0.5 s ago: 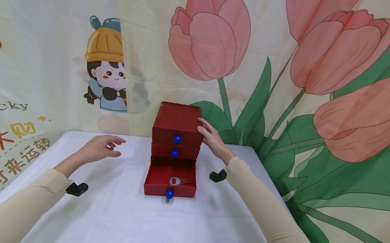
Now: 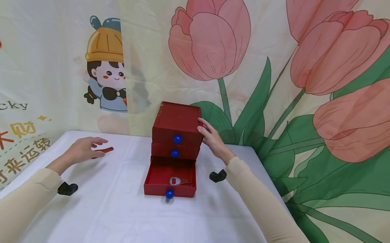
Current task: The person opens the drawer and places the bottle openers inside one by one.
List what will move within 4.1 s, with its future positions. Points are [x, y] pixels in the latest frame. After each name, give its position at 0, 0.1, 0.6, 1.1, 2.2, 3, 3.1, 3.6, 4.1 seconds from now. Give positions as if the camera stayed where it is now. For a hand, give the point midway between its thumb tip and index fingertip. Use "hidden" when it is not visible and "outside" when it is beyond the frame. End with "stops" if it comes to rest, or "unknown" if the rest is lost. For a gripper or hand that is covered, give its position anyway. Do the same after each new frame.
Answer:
red-handled bottle opener: [101, 152] [101, 152] [101, 152] [101, 151] [105, 155] [124, 158] [127, 158] [144, 161] [157, 165]
left hand: [104, 149] [101, 150] [94, 153] [93, 154] [99, 159] [120, 161] [124, 162] [139, 166] [154, 168]

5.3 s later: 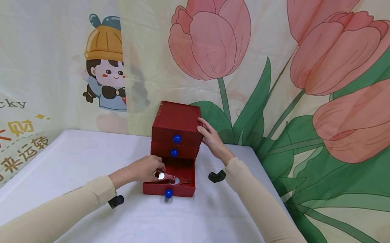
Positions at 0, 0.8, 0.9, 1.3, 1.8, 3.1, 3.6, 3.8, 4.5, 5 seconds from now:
left hand: [159, 178] [158, 175] [156, 172] [147, 169] [142, 175] [143, 196] [156, 197] [161, 197] [167, 195] [169, 194]

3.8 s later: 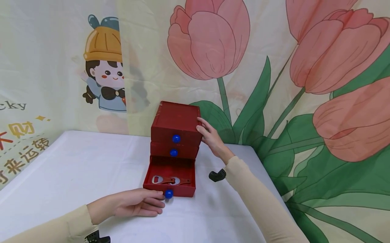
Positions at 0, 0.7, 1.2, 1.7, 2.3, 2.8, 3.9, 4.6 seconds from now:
red drawer with blue knob: [170, 182] [170, 182] [171, 180] [172, 176] [172, 172] [172, 169] [172, 166] [172, 165]
left hand: [161, 197] [167, 196] [169, 194] [169, 188] [170, 180] [170, 176] [171, 170] [171, 168]

